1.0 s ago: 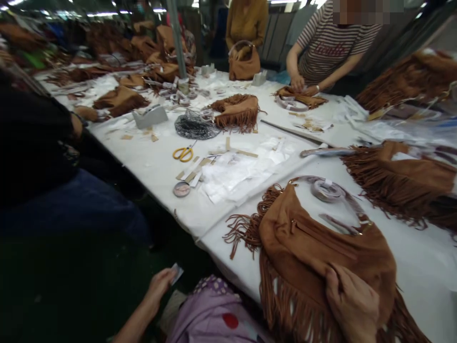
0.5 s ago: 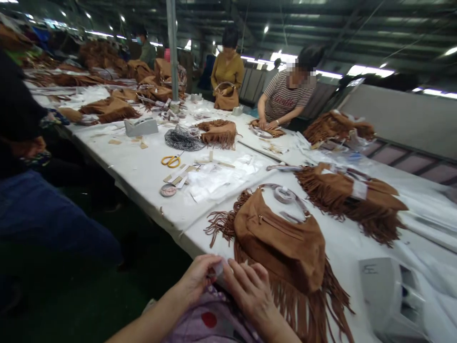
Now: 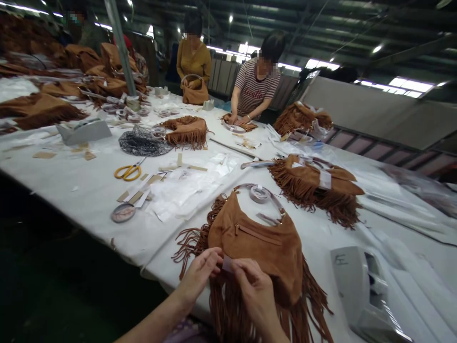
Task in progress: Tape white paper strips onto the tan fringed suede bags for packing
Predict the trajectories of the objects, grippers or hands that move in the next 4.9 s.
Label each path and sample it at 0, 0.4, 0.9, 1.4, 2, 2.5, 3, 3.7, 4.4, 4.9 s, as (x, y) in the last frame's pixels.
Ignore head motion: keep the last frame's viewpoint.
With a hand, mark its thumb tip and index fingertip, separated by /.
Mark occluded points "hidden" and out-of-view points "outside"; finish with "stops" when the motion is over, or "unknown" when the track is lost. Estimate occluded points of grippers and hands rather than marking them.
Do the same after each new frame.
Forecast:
small white paper strip: (228, 264) (242, 230) (253, 222) (256, 228) (254, 218) (249, 219) (244, 221) (240, 223) (242, 218) (239, 225)
left hand: (218, 252)/(222, 251) (239, 229)/(236, 239) (237, 218)/(243, 220) (238, 231)/(237, 231) (243, 223)/(244, 223) (243, 224)/(241, 224) (242, 225)/(239, 225) (234, 222)/(234, 224) (239, 216)/(242, 201) (237, 224)/(234, 226)
right hand: (235, 264)/(228, 265) (243, 228)/(237, 233) (255, 225)/(254, 227) (258, 228)/(259, 231) (257, 216)/(257, 220) (253, 216)/(250, 220) (248, 218)/(245, 220) (239, 227)/(242, 218) (241, 220)/(239, 220) (240, 225)/(238, 223)

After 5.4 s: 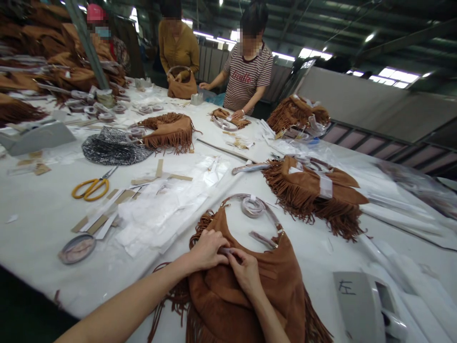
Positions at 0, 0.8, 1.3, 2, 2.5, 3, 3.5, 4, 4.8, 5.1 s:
left hand: (228, 257)/(227, 249) (223, 264)/(225, 260) (229, 251)/(229, 253) (227, 253)/(226, 254) (225, 251)/(226, 253) (227, 252)/(225, 255) (227, 251)/(225, 249) (230, 253)/(228, 252) (228, 255)/(227, 254) (227, 255)/(226, 256)
right hand: (228, 254)/(225, 251) (228, 251)/(227, 254) (229, 255)/(226, 254) (225, 264)/(228, 252) (247, 251)/(247, 248) (231, 252)/(233, 246) (231, 251)/(230, 251) (231, 255)/(227, 252) (233, 252)/(230, 253) (237, 249)/(232, 248)

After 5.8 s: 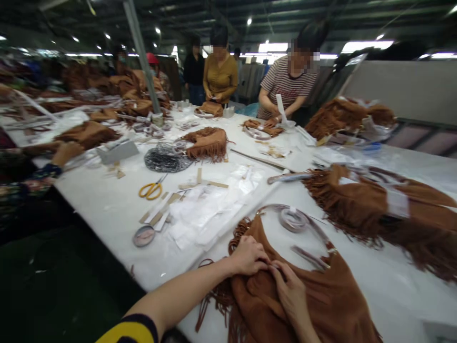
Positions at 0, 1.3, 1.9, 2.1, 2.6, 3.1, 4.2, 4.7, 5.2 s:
tan fringed suede bag: (294, 300) (273, 298) (272, 299) (273, 300) (285, 302) (286, 305) (289, 308) (288, 305) (288, 304)
small white paper strip: (271, 266) (263, 271) (262, 270) (263, 271) (268, 268) (270, 265) (269, 266) stops
piece of clear tape: hidden outside outside outside outside (269, 267) (269, 266) hidden hidden
left hand: (268, 268)/(268, 264) (264, 271)/(260, 270) (260, 269)/(258, 269) (261, 270)/(259, 268) (263, 263)/(263, 253) (264, 262)/(266, 265) (262, 262)/(263, 263) (263, 269)/(266, 268) (263, 266)/(262, 267)
right hand: (269, 265)/(267, 263) outside outside outside outside (268, 270)/(265, 274) (267, 269)/(266, 274) (268, 270)/(264, 270) (269, 270)/(264, 269)

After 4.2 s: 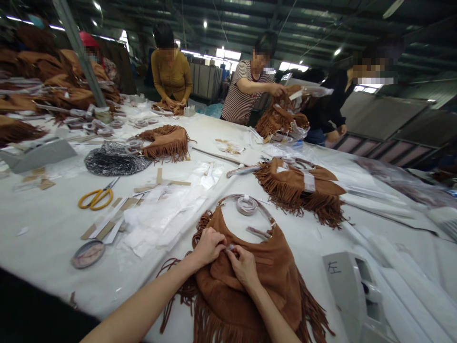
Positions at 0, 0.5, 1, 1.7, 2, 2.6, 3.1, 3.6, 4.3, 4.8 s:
small white paper strip: (230, 247) (229, 247) (228, 248) (228, 246) (226, 248) (228, 252) (234, 249) (232, 248) (228, 249) (219, 251)
left hand: (224, 245)/(225, 245) (225, 250)/(228, 249) (225, 248)/(225, 249) (224, 247)/(223, 249) (224, 249)/(224, 251) (226, 249)/(225, 251) (223, 263)/(230, 251) (230, 248)/(227, 252) (223, 251)/(225, 251) (221, 252)/(223, 249)
right hand: (228, 249)/(228, 254) (228, 249)/(226, 250) (229, 249)/(226, 250) (235, 255)/(234, 245) (228, 251)/(225, 247) (229, 252)/(228, 251) (232, 245)/(233, 248) (232, 247)/(233, 247) (230, 252)/(225, 249) (275, 280)/(274, 264)

